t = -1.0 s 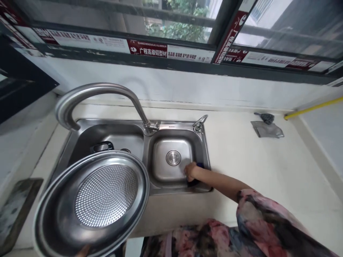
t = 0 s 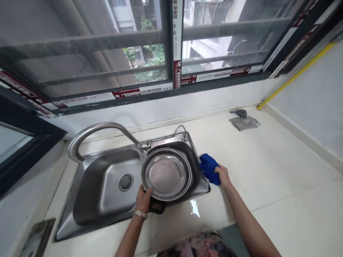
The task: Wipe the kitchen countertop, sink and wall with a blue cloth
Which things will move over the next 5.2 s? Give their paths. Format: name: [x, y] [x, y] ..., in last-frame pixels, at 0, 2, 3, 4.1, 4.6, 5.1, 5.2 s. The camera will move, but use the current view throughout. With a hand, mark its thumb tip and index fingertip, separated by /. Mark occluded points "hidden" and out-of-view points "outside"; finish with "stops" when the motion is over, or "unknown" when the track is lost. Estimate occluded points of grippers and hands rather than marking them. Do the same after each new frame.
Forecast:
stainless steel pan with black handles: [166, 174] [171, 171] [174, 169] stops
left hand: [151, 187]/[149, 184] [159, 174]/[154, 169] [185, 137]/[183, 136] [186, 137]/[186, 137] [174, 143]/[168, 138] unknown
right hand: [215, 170]/[214, 170] [215, 169]/[213, 167] [214, 168]/[212, 163] stops

